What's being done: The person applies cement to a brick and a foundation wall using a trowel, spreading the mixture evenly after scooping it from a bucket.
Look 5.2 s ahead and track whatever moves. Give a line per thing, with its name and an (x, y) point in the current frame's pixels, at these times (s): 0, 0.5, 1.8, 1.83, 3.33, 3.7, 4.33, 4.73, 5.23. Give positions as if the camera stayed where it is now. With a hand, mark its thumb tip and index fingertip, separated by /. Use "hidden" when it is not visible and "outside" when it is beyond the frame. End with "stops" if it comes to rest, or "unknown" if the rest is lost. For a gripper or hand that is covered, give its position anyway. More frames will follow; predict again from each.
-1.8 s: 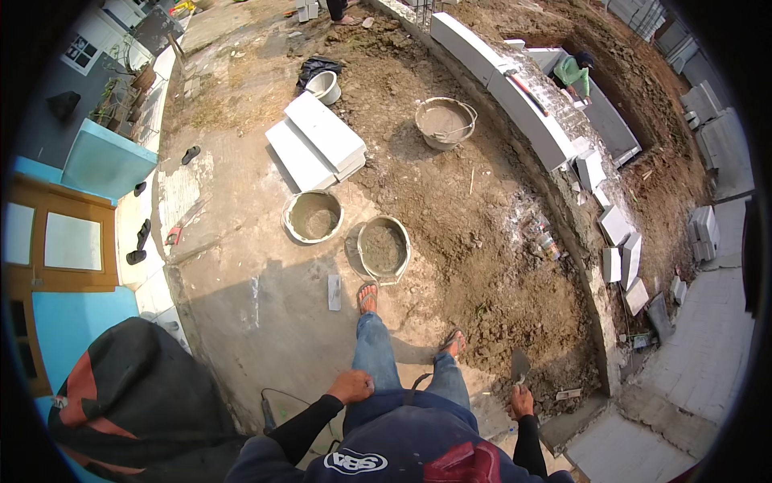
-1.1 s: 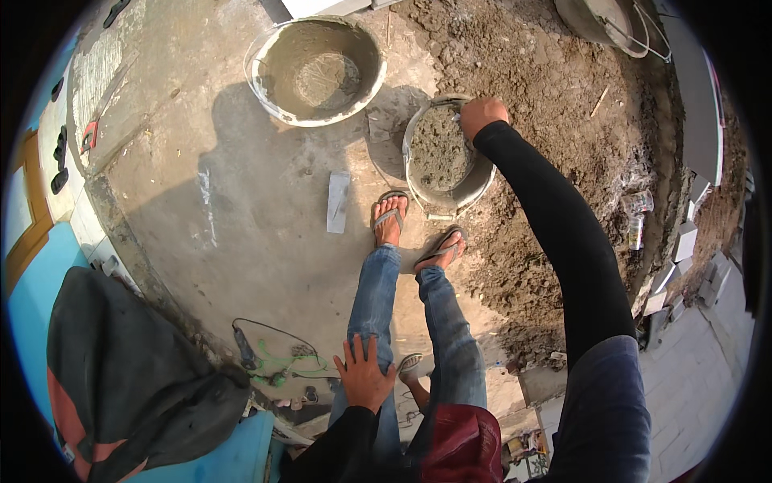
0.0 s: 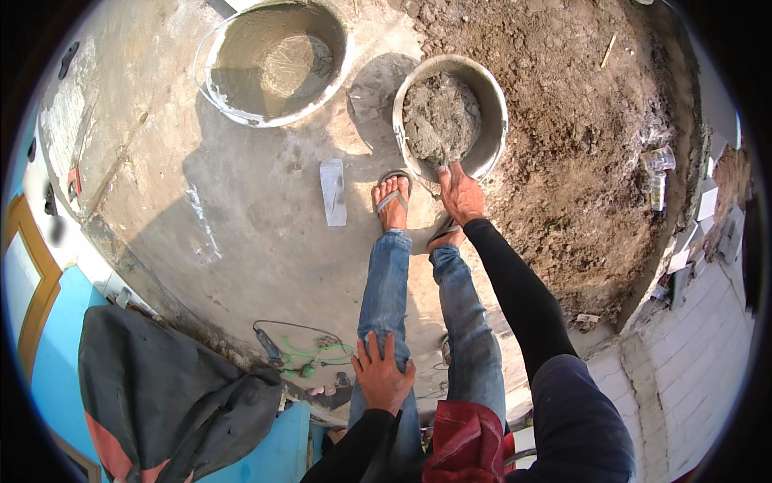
trowel with wooden handle: (444, 164) (480, 147) (421, 164) (422, 163) (445, 164) stops
left hand: (409, 363)/(391, 335) (404, 361)/(386, 334) (404, 358)/(389, 331) (405, 358)/(389, 330) (354, 384)/(348, 314) (398, 405)/(401, 346) (301, 283)/(294, 189) (378, 340)/(332, 280) (544, 429)/(522, 413)
right hand: (442, 173)/(451, 169) (476, 184)/(486, 187) (412, 172)/(422, 176) (415, 172)/(424, 176) (371, 398)/(353, 385) (409, 419)/(392, 404) (424, 400)/(419, 390) (575, 344)/(575, 335) (655, 168)/(656, 161)

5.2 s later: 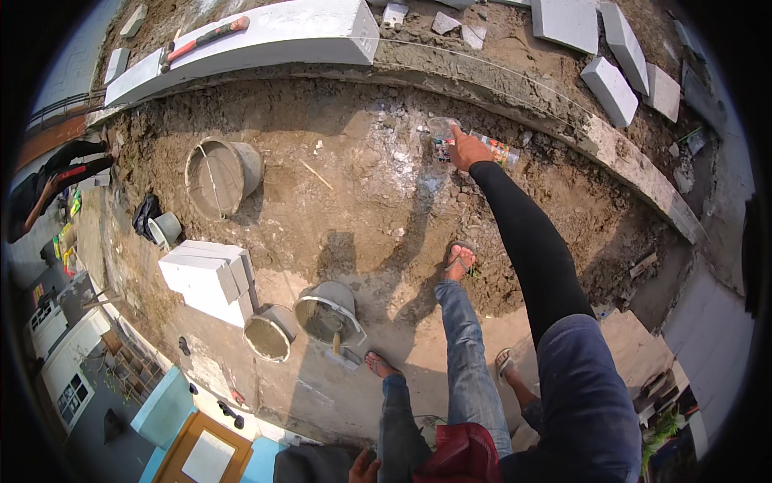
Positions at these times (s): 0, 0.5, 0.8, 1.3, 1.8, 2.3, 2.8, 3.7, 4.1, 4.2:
clear plastic cup: (442, 138) (397, 256) (363, 351) (337, 350) (343, 344) (409, 331) (366, 339) (316, 359) stops
left hand: (375, 462)/(370, 451) (394, 422)/(371, 414) (370, 410)/(350, 400) (378, 427)/(360, 415) (371, 434)/(356, 420) (359, 428)/(340, 421) (366, 413)/(345, 413) (279, 429)/(267, 416) (279, 435)/(268, 420) (280, 436)/(268, 420)
right hand: (447, 149)/(450, 131) (414, 274)/(415, 269) (374, 364)/(375, 358) (342, 357)/(346, 352) (347, 352)/(349, 344) (411, 344)/(416, 337) (380, 338)/(381, 332) (322, 342)/(321, 339) stops

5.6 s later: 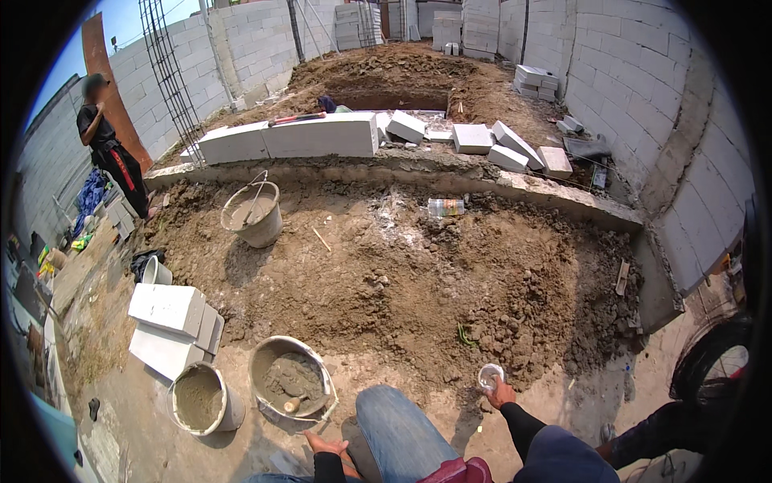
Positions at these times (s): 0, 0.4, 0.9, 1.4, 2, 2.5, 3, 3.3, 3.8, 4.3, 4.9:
trowel with wooden handle: (293, 403) (293, 403) (293, 403) (293, 403) (293, 403) (293, 403) (308, 367) (309, 371) (296, 361) (348, 377) (359, 362)
mortar bucket with white handle: (292, 382) (289, 378) (290, 375) (291, 366) (316, 386) (303, 392) (300, 388) (301, 389) (311, 387) (322, 385) (332, 375)
clear plastic cup: (491, 378) (484, 382) (487, 379) (495, 374) (485, 381) (476, 382) stops
left hand: (300, 428)/(317, 432) (296, 416)/(311, 411) (248, 358)/(259, 359) (248, 339)/(252, 345) (297, 356)/(298, 366) (335, 383)/(328, 374) (374, 403)/(368, 388) (366, 396)/(363, 389) (271, 377)/(278, 387) (285, 379)/(296, 388) (313, 353)/(317, 364)
right hand: (487, 391)/(496, 378) (479, 402)/(487, 380) (483, 408)/(490, 388) (497, 410)/(501, 386) (475, 405)/(484, 380) (320, 326)/(318, 310) (311, 362)/(316, 358) (335, 362)/(337, 350) (322, 353)/(324, 344) (360, 381)/(350, 374) (366, 368)/(366, 362)

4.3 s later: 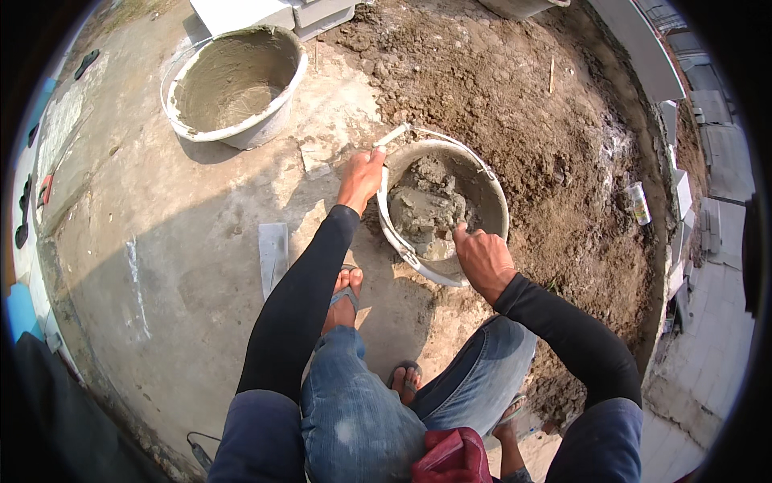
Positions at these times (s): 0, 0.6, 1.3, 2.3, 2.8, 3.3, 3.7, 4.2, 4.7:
trowel with wooden handle: (462, 225) (486, 221) (453, 292) (526, 240) (451, 288) (527, 244) (530, 241) (521, 260) (508, 274)
mortar bucket with white handle: (443, 211) (482, 232) (488, 248) (487, 240) (484, 244) (488, 246) (481, 240) (481, 242) (466, 232)
left hand: (383, 147)/(381, 167) (479, 170)/(457, 179) (490, 193)/(475, 191) (482, 194)/(467, 197) (481, 195)/(470, 197) (487, 202)/(476, 201) (479, 196)/(468, 196) (472, 194)/(461, 194) (453, 175)/(437, 181)
right hand: (472, 245)/(469, 226) (489, 238)/(492, 231) (456, 298)/(463, 303) (516, 289)/(527, 286) (454, 296)/(463, 293) (515, 268)/(523, 266) (521, 278)/(529, 277) (525, 303)/(529, 299) (554, 319)/(552, 309)

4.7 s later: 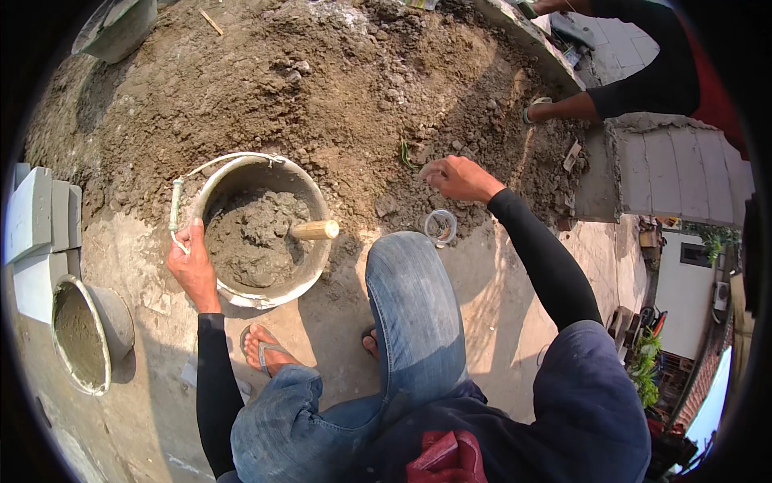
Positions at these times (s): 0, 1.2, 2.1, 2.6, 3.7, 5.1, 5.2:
trowel with wooden handle: (308, 231) (308, 231) (308, 231) (308, 231) (302, 216) (286, 284) (293, 287)
mortar bucket with white handle: (262, 231) (264, 232) (270, 230) (260, 230) (271, 223) (277, 235) (281, 237)
clear plastic cup: (440, 226) (256, 180) (216, 118) (440, 185) (428, 196) stops
left hand: (198, 221)/(201, 233) (210, 210)/(214, 221) (208, 232)/(211, 239) (187, 237)/(195, 249) (217, 214)/(216, 219) (226, 210)/(226, 204) (228, 210)/(226, 206)
right hand: (430, 185)/(423, 177) (285, 198)/(301, 192) (242, 129)/(241, 113) (433, 209)/(439, 201) (323, 205)/(343, 204) (285, 270)/(303, 291) (288, 262)/(296, 286)

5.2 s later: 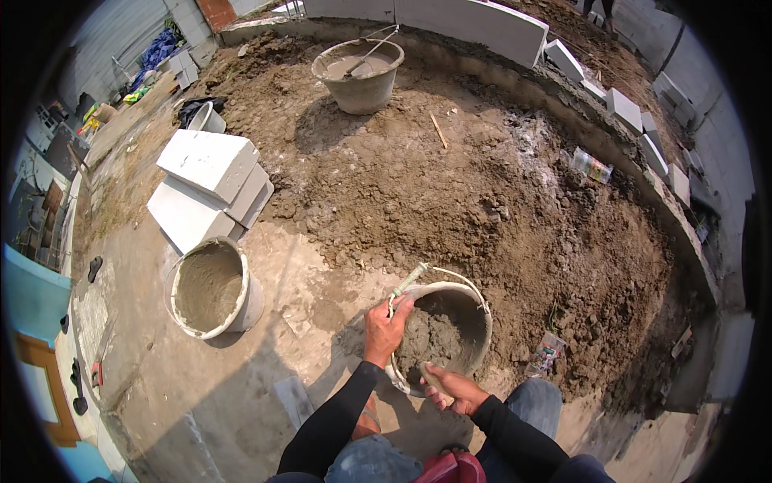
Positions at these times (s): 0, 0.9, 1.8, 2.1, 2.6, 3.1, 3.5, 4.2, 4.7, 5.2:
trowel with wooden handle: (431, 378) (445, 359) (495, 302) (469, 366) (444, 340) (458, 345) (467, 304) (446, 345) (448, 378) (480, 349)
mortar bucket with white handle: (439, 338) (451, 333) (447, 330) (452, 331) (440, 328) (454, 329) (458, 330) (438, 333) (443, 329) (440, 327)
left hand: (411, 299)/(407, 293) (433, 297)/(426, 296) (422, 287)/(415, 287) (420, 284)/(418, 282) (403, 289)/(399, 290) (428, 295)/(419, 294) (438, 296)/(432, 296) (417, 292)/(410, 291) (421, 287)/(415, 288) (413, 285)/(407, 284)
right hand: (430, 359)/(424, 380) (443, 374)/(456, 361) (490, 320)/(496, 314) (462, 381)/(470, 377) (442, 338)/(426, 351) (454, 354)/(459, 354) (473, 317)/(478, 316) (484, 373)/(485, 363) (442, 383)/(455, 386) (481, 353)/(497, 354)

